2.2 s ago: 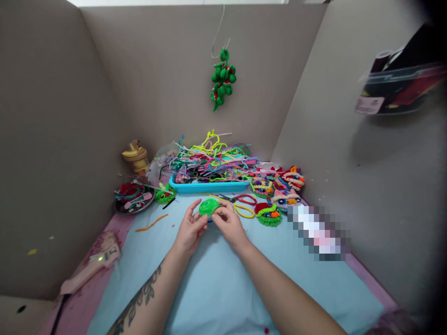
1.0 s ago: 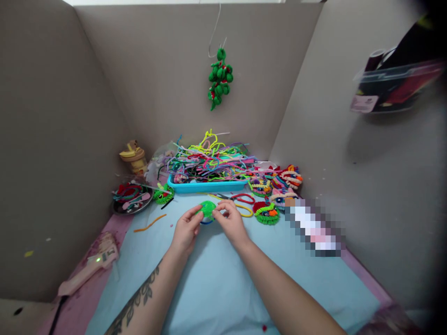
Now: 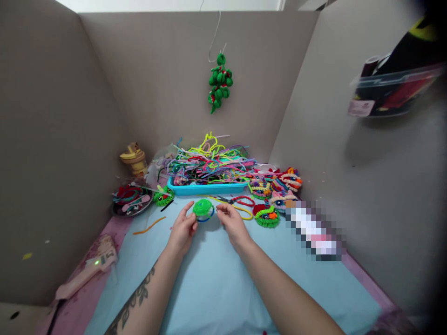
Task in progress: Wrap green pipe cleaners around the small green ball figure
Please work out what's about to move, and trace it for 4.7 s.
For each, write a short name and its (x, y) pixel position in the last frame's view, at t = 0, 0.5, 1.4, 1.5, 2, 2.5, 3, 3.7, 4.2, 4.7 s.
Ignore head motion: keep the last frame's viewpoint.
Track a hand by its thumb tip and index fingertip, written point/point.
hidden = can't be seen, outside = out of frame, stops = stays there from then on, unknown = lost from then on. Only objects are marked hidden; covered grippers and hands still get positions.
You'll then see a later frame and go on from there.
green ball figure with blue ring: (203, 209) (210, 208) (207, 216) (206, 218) (208, 234) (212, 237) (212, 232) (215, 231) (213, 225) (212, 223)
left hand: (198, 213)/(194, 202) (202, 213)/(196, 204) (196, 210)/(201, 209) (195, 210)/(200, 211) (204, 220)/(203, 228) (208, 219)/(205, 228) (204, 217)/(204, 224) (205, 218)/(205, 225) (202, 217)/(204, 219) (198, 212)/(203, 210)
right hand: (217, 210)/(218, 208) (218, 212)/(223, 206) (214, 214)/(216, 205) (213, 216)/(215, 207) (217, 214)/(210, 216) (211, 220)/(213, 215) (216, 218)/(218, 213) (217, 215)/(220, 212) (223, 203)/(217, 207) (217, 213)/(215, 215)

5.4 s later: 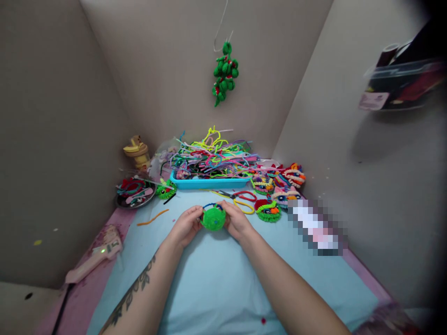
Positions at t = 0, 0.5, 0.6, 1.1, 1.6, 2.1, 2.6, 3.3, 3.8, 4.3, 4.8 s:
green ball figure with blue ring: (213, 218) (209, 215) (209, 216) (208, 217) (214, 226) (208, 216) (220, 226) (225, 221) (211, 220) (225, 252) (230, 258)
left hand: (204, 210)/(204, 213) (202, 208)/(203, 210) (202, 207)/(205, 208) (201, 207)/(202, 209) (204, 209)/(211, 214) (206, 208)/(206, 213) (208, 211)/(210, 212) (215, 220)/(218, 213) (206, 210)/(205, 210) (207, 211)/(207, 211) (229, 291)/(236, 259)
right hand: (221, 203)/(218, 206) (220, 208)/(217, 202) (220, 209)/(217, 202) (219, 209)/(217, 203) (217, 212)/(216, 206) (214, 211)/(214, 211) (220, 208)/(217, 206) (224, 212)/(226, 213) (221, 212)/(220, 209) (220, 218)/(219, 210) (223, 211)/(223, 207)

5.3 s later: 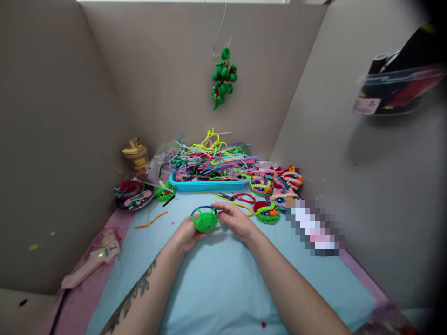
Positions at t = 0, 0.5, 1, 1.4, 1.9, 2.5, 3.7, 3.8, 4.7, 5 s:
lime green pipe cleaner: hidden hidden hidden hidden (238, 138) (239, 150) (222, 175) (222, 174) (228, 179) (228, 179)
left hand: (207, 215)/(211, 217) (200, 216)/(200, 207) (203, 218)/(209, 214) (202, 219)/(210, 217) (198, 212)/(204, 210) (188, 202)/(191, 203) (209, 217)/(214, 206) (208, 215)/(213, 206) (194, 203)/(197, 201) (186, 201)/(187, 201)
right hand: (220, 215)/(214, 208) (217, 215)/(221, 220) (237, 159)/(234, 163) (234, 155)/(231, 153) (244, 134)/(245, 133) (249, 145)/(250, 146) (208, 202)/(210, 203) (208, 202)/(209, 203) (250, 158)/(248, 155) (246, 160)/(246, 161)

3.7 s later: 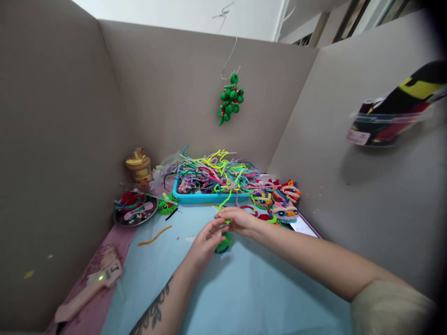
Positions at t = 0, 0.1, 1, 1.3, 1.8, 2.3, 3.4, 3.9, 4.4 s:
green ball figure with blue ring: (223, 244) (223, 244) (223, 244) (223, 244) (223, 244) (223, 244) (223, 244) (219, 241) (202, 228)
green pipe cleaner: hidden hidden hidden hidden (278, 171) (386, 191) (263, 135) (287, 186) (288, 256)
left hand: (223, 233)/(225, 222) (222, 231)/(225, 221) (206, 218)/(207, 215) (197, 216)/(196, 215) (198, 216)/(198, 215) (198, 217)/(199, 215) (196, 217)/(197, 217) (218, 237)/(215, 221) (210, 232)/(202, 211)
right hand: (219, 217)/(220, 217) (219, 217)/(219, 217) (254, 172)/(251, 168) (249, 173)/(248, 173) (296, 169)/(294, 172) (431, 195)/(433, 193) (281, 133)/(279, 135) (300, 190)/(298, 191) (254, 198)/(256, 192)

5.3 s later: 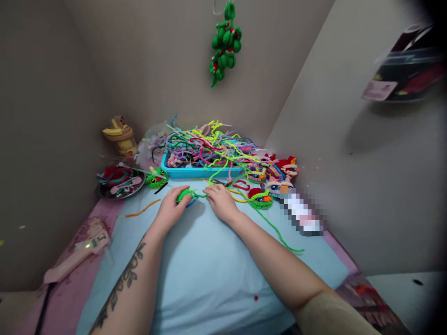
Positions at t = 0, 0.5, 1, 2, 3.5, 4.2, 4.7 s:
green ball figure with blue ring: (186, 197) (191, 199) (202, 203) (202, 214) (207, 217) (209, 210) (213, 214)
left hand: (191, 196)/(191, 188) (191, 193)/(193, 188) (202, 199)/(205, 194) (199, 203)/(200, 201) (205, 203)/(202, 203) (206, 204)/(209, 202) (208, 208)/(212, 205)
right hand: (209, 198)/(203, 194) (219, 193)/(212, 190) (215, 197)/(212, 195) (215, 199)/(215, 200) (212, 205)/(209, 208) (212, 206)/(207, 207) (212, 203)/(207, 201)

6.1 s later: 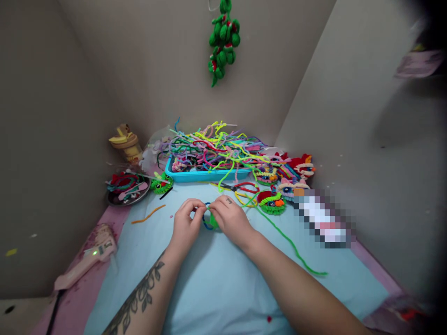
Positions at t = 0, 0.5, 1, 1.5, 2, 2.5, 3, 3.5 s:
green ball figure with blue ring: (211, 218) (212, 220) (208, 217) (212, 217) (212, 217) (208, 211) (210, 207) (207, 213)
left hand: (203, 208)/(205, 210) (203, 207)/(205, 210) (205, 208)/(206, 206) (208, 213)/(211, 204) (209, 213)/(214, 206) (209, 213)/(212, 207) (211, 212)/(212, 211) (210, 214)/(210, 216)

